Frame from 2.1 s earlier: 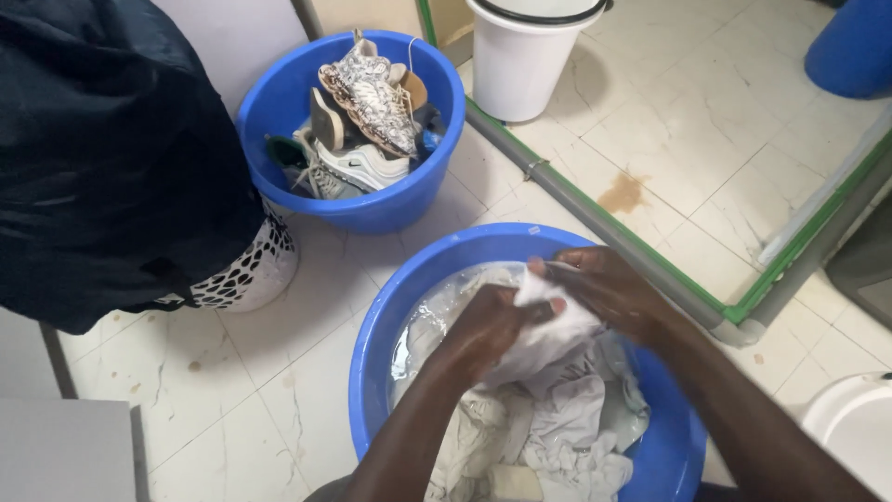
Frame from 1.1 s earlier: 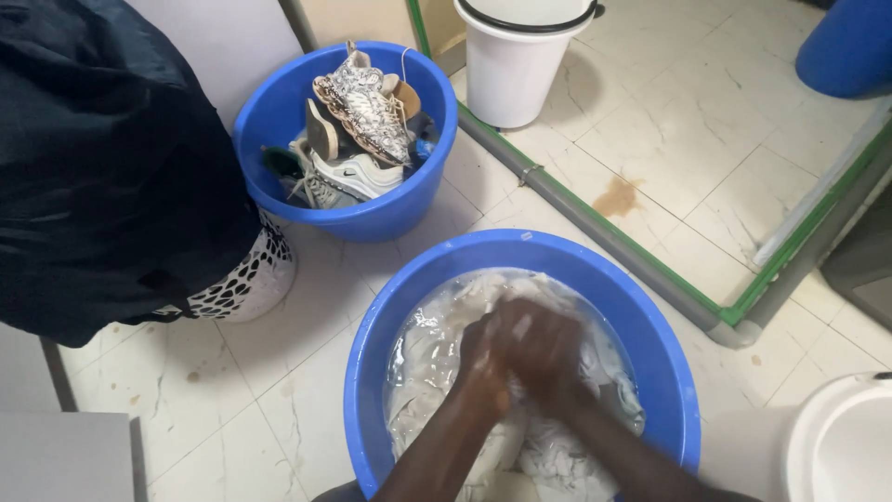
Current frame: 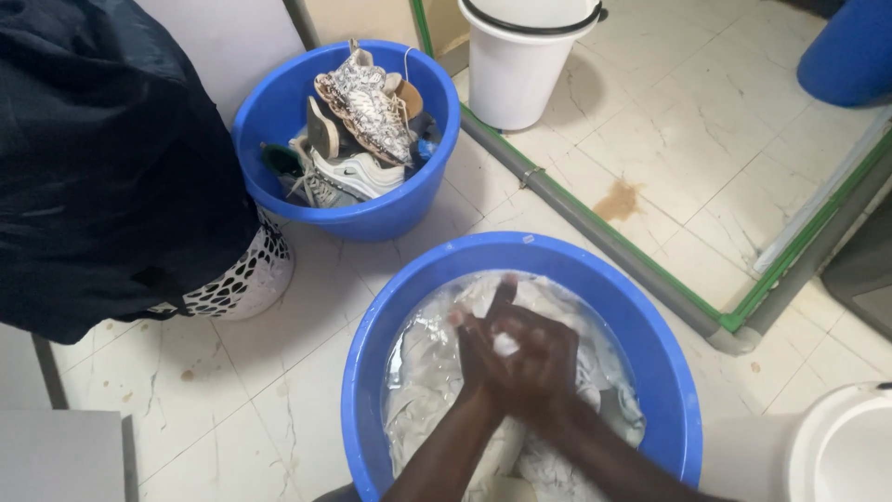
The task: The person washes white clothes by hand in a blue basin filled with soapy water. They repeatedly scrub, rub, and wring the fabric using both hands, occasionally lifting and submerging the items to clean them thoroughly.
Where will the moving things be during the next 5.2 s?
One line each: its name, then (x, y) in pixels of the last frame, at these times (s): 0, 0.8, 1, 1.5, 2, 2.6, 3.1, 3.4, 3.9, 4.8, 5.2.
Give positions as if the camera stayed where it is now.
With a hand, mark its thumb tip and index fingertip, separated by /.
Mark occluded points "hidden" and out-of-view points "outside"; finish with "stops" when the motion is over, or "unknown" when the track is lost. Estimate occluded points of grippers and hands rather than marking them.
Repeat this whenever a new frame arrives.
white collared shirt: (551, 453) (537, 368) (543, 360) (541, 448) (528, 363) (542, 439) (528, 370) (518, 399) (523, 380) (541, 355) (549, 428)
left hand: (529, 323)/(518, 300) (502, 261)/(507, 293) (508, 258)/(509, 302) (525, 300)/(538, 306) (474, 244)/(479, 295) (528, 294)/(530, 308) (488, 299)/(470, 302) (496, 316)/(484, 311) (489, 291)/(478, 293) (506, 288)/(497, 293) (514, 330)/(512, 332)
right hand: (512, 305)/(539, 305) (531, 294)/(531, 286) (553, 286)/(556, 265) (516, 327)/(531, 303) (516, 284)/(522, 285) (510, 304)/(518, 301) (552, 269)/(558, 284) (499, 317)/(509, 309) (519, 335)/(512, 304) (575, 278)/(559, 264) (546, 289)/(525, 283)

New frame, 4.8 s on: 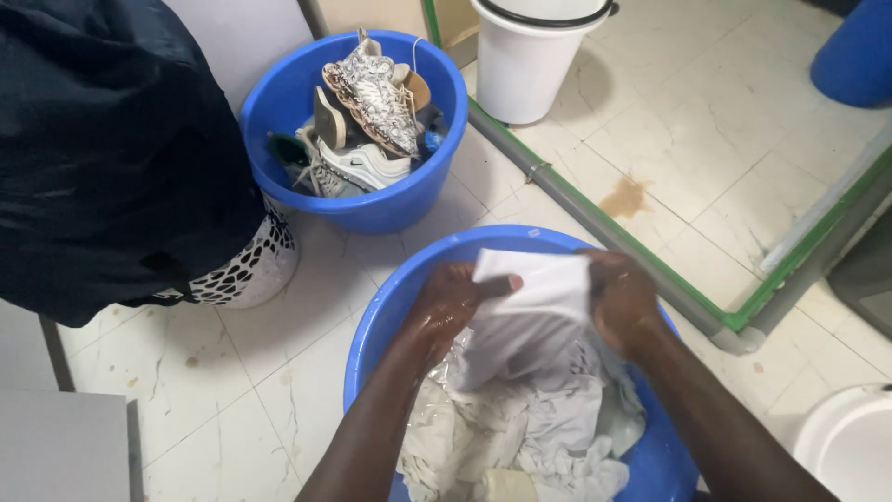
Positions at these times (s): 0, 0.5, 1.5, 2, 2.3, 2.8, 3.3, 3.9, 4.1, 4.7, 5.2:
white collared shirt: (544, 349) (549, 421) (548, 429) (537, 359) (549, 340) (554, 385) (554, 351) (549, 420) (550, 378) (545, 347) (548, 414)
left hand: (510, 281)/(501, 286) (517, 323)/(514, 325) (508, 310)/(518, 312) (480, 309)/(492, 293) (510, 275)/(512, 313) (515, 274)/(523, 314) (520, 277)/(529, 296) (498, 343)/(520, 295) (515, 307)/(522, 293) (517, 276)/(514, 264) (510, 281)/(522, 295)
right hand: (578, 273)/(563, 259) (549, 284)/(528, 277) (510, 297)/(530, 302) (507, 240)/(510, 264) (593, 205)/(579, 230) (525, 249)/(536, 306) (569, 223)/(566, 234) (517, 290)/(528, 296) (534, 240)/(535, 281) (566, 286)/(563, 262) (523, 283)/(549, 288)

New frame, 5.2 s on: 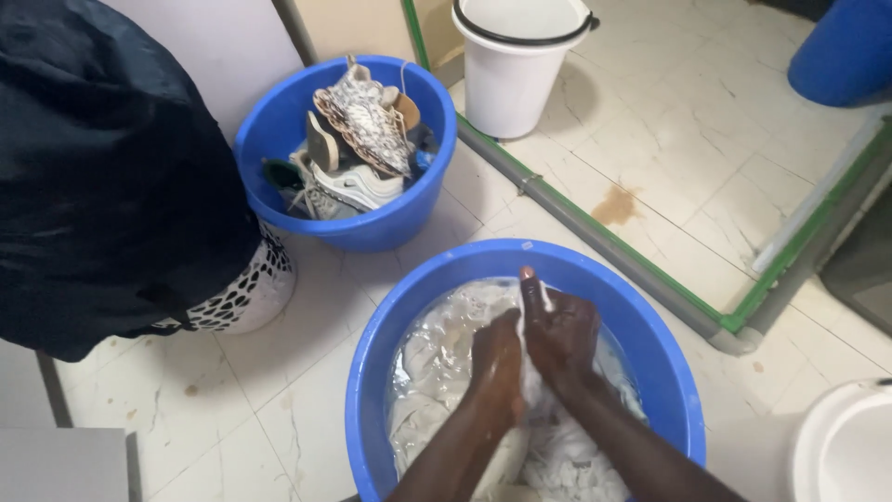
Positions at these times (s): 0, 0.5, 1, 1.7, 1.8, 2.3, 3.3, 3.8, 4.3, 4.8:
white collared shirt: (555, 425) (553, 382) (541, 355) (549, 440) (544, 436) (535, 364) (567, 415) (547, 369) (548, 351) (575, 409)
left hand: (510, 292)/(522, 307) (512, 297)/(513, 316) (473, 270)/(485, 245) (516, 289)/(535, 315) (506, 311)/(522, 316) (505, 291)/(503, 287) (511, 322)/(511, 330) (497, 319)/(535, 302) (517, 300)/(515, 290) (520, 360)/(509, 331)
right hand: (522, 294)/(549, 299) (533, 262)/(543, 301) (569, 341)/(540, 324) (532, 320)/(527, 290) (521, 294)/(533, 282) (524, 322)/(520, 305) (498, 333)/(493, 314) (578, 294)/(559, 275) (568, 271)/(555, 259) (499, 321)/(493, 312)

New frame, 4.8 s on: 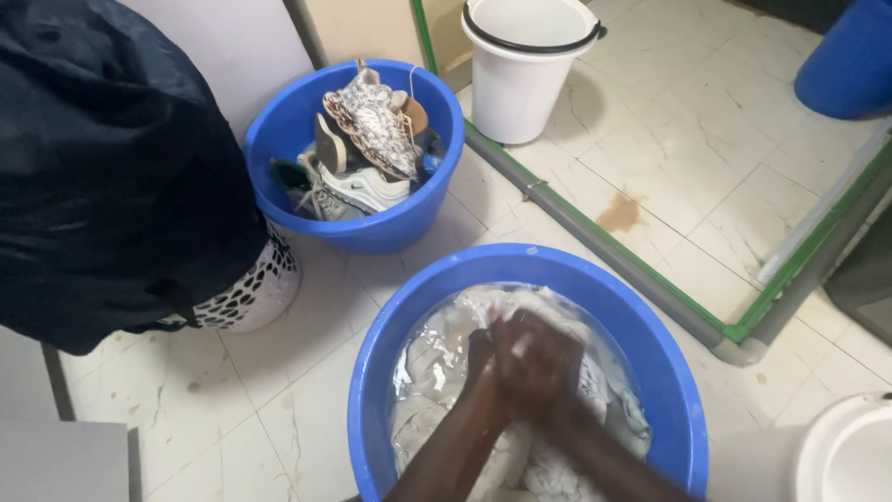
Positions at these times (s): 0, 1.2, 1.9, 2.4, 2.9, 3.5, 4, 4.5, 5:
white collared shirt: (578, 411) (515, 400) (568, 384) (547, 348) (540, 357) (555, 355) (566, 447) (547, 387) (564, 395)
left hand: (523, 362)/(513, 333) (498, 333)/(492, 341) (505, 306)/(499, 321) (450, 262)/(457, 279) (442, 258)/(446, 275) (494, 294)/(520, 309) (521, 318)/(530, 344) (504, 259)/(471, 283) (514, 277)/(536, 304)
right hand: (505, 321)/(499, 312) (511, 335)/(526, 314) (569, 304)/(578, 305) (612, 234)/(617, 252) (565, 255)/(561, 251) (579, 237)/(569, 255) (548, 290)/(550, 272) (517, 284)/(526, 321) (508, 286)/(529, 322)

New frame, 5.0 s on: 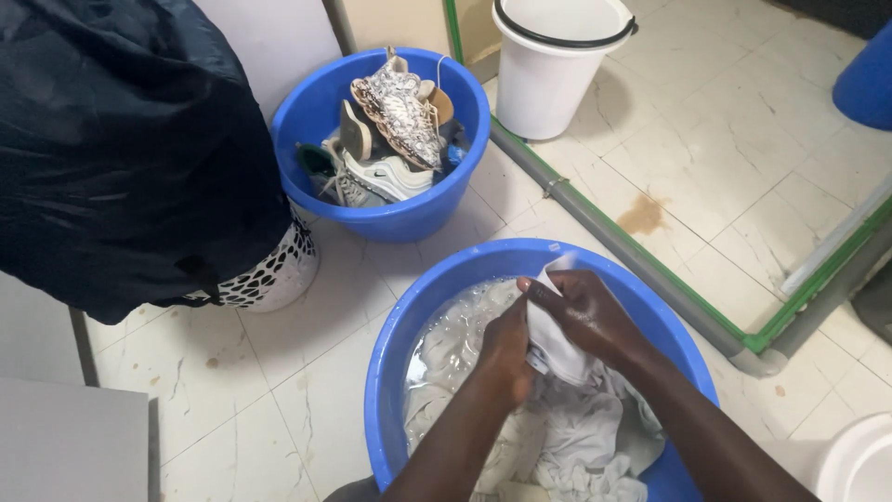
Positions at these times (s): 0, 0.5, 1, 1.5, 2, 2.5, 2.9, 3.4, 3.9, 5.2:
white collared shirt: (574, 388) (589, 390) (565, 430) (572, 376) (576, 400) (574, 415) (560, 366) (571, 364) (583, 362) (566, 398)
left hand: (531, 268)/(551, 297) (505, 289)/(525, 314) (521, 313)/(542, 324) (529, 288)/(529, 300) (542, 305)/(538, 310) (513, 325)/(517, 319) (507, 254)/(536, 261) (517, 305)/(506, 308) (561, 303)/(553, 311) (550, 320)/(519, 295)
right hand: (524, 277)/(542, 314) (506, 312)/(518, 318) (572, 310)/(535, 292) (545, 255)/(546, 298) (528, 282)/(528, 285) (526, 311)/(526, 297) (551, 295)/(556, 324) (550, 274)/(540, 268) (564, 274)/(548, 263) (560, 278)/(556, 282)

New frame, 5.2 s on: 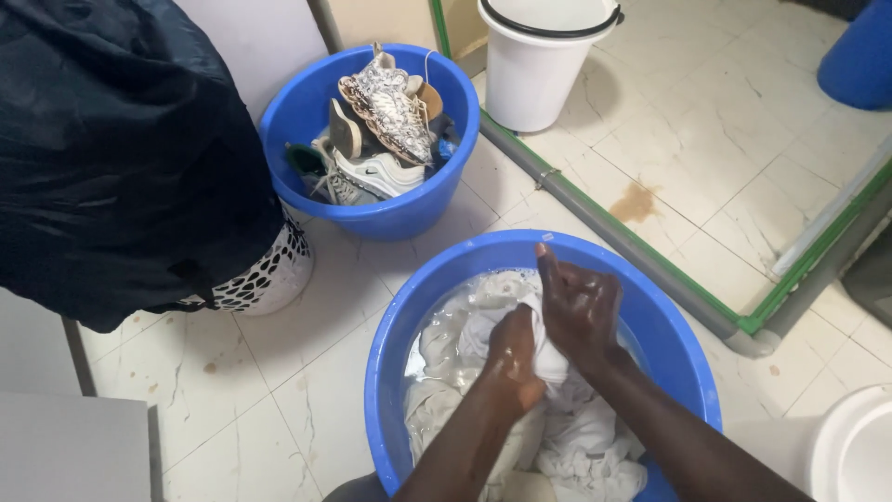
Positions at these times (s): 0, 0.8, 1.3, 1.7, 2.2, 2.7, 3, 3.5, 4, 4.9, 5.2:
white collared shirt: (560, 390) (551, 373) (530, 395) (556, 372) (587, 376) (569, 346) (565, 339) (568, 342) (575, 339) (564, 340) (551, 357)
left hand: (542, 313)/(512, 290) (511, 327)/(508, 330) (490, 330)/(489, 323) (516, 307)/(496, 294) (524, 332)/(529, 306) (514, 260)/(517, 275) (510, 259)/(513, 270) (524, 315)/(514, 317) (504, 274)/(516, 284) (533, 316)/(512, 277) (493, 276)/(470, 267)
right hand: (550, 271)/(546, 275) (545, 306)/(547, 293) (525, 321)/(519, 319) (536, 297)/(539, 312) (619, 285)/(611, 299) (600, 244)/(596, 267) (585, 241)/(592, 272) (619, 224)/(615, 246) (621, 236)/(613, 251) (588, 247)/(585, 272) (512, 310)/(506, 312)

